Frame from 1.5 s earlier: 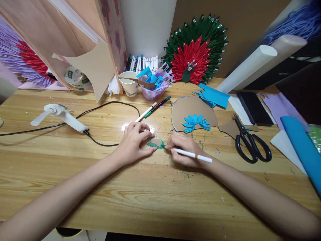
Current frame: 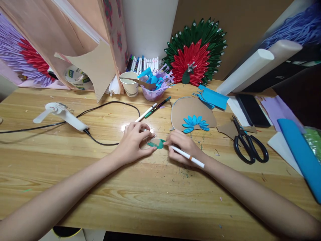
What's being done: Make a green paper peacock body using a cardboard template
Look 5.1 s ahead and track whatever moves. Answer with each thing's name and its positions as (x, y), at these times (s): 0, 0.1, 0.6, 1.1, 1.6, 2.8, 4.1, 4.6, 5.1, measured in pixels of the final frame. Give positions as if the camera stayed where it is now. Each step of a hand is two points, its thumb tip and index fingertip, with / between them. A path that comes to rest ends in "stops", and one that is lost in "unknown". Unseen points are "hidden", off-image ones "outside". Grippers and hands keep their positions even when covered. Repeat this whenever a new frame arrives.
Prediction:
white marker with green tip: (184, 154) (185, 159) (183, 157) (184, 157) (185, 154) (186, 163) (186, 154) (179, 154) (178, 156)
right hand: (171, 149)/(167, 152) (171, 149)/(167, 152) (170, 149)/(165, 150) (171, 151)/(165, 153) (172, 150)/(167, 152) (171, 154)/(167, 159) (172, 148)/(170, 147) (167, 147)/(164, 147) (166, 148)/(164, 148)

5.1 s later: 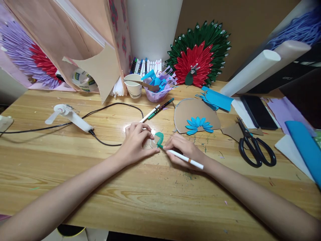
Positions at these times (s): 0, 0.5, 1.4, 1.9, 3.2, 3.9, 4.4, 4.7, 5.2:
white marker with green tip: (182, 157) (182, 159) (183, 148) (182, 150) (182, 150) (183, 150) (184, 151) (184, 150) (183, 147)

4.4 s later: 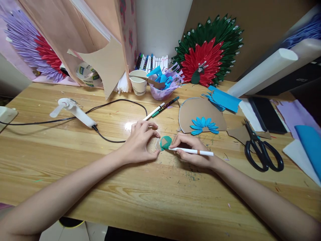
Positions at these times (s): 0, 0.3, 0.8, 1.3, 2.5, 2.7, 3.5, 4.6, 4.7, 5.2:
white marker with green tip: (189, 151) (188, 150) (188, 147) (187, 149) (189, 150) (190, 148) (190, 153) (190, 156) (189, 158) (190, 154)
right hand: (176, 149)/(173, 149) (177, 150)/(172, 150) (176, 146)/(172, 143) (176, 146)/(171, 145) (179, 149)/(173, 151) (179, 149)/(173, 149) (179, 151)/(175, 152) (178, 155)/(173, 157) stops

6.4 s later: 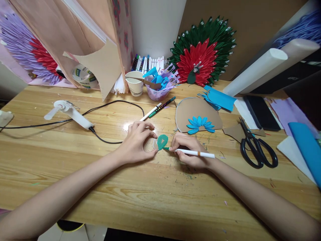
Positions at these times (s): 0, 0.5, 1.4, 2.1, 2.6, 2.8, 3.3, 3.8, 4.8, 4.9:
white marker with green tip: (190, 152) (191, 151) (185, 153) (188, 154) (187, 155) (188, 154) (183, 148) (189, 143) (186, 144) (187, 145)
small teardrop cardboard cutout: (162, 141) (162, 141) (162, 141) (162, 142) (162, 142) (162, 141) (161, 148) (158, 148) stops
left hand: (155, 149)/(158, 139) (155, 149)/(158, 139) (155, 149)/(158, 138) (155, 149)/(158, 139) (155, 149)/(158, 139) (155, 149)/(158, 139) (152, 140)/(157, 132) (164, 156)/(159, 139) (158, 154)/(159, 143) (158, 154)/(159, 142)
right hand: (176, 150)/(175, 154) (177, 148)/(175, 151) (176, 149)/(171, 150) (177, 151)/(174, 154) (176, 153)/(173, 157) (176, 148)/(171, 150) (171, 144)/(168, 144) (179, 139)/(174, 133) (173, 145)/(173, 144) (173, 145)/(174, 145)

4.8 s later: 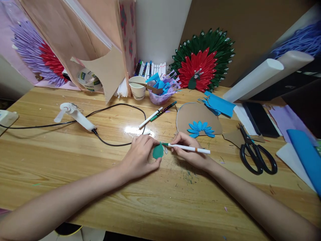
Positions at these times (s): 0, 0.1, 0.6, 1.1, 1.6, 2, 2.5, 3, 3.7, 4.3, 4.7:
left hand: (159, 158)/(160, 146) (159, 158)/(160, 146) (159, 158)/(160, 146) (161, 155)/(160, 146) (160, 169)/(171, 164) (162, 169)/(168, 163) (161, 177)/(165, 166) (160, 172)/(165, 161) (160, 172)/(166, 161) (160, 171)/(165, 161) (159, 169)/(166, 158)
right hand: (174, 149)/(174, 148) (174, 149)/(175, 149) (173, 146)/(174, 146) (175, 141)/(176, 140) (175, 143)/(172, 140) (172, 147)/(170, 146) (172, 151)/(170, 150) (172, 149)/(168, 146) (174, 149)/(170, 147) (175, 150)/(171, 149) (177, 150)/(173, 150)

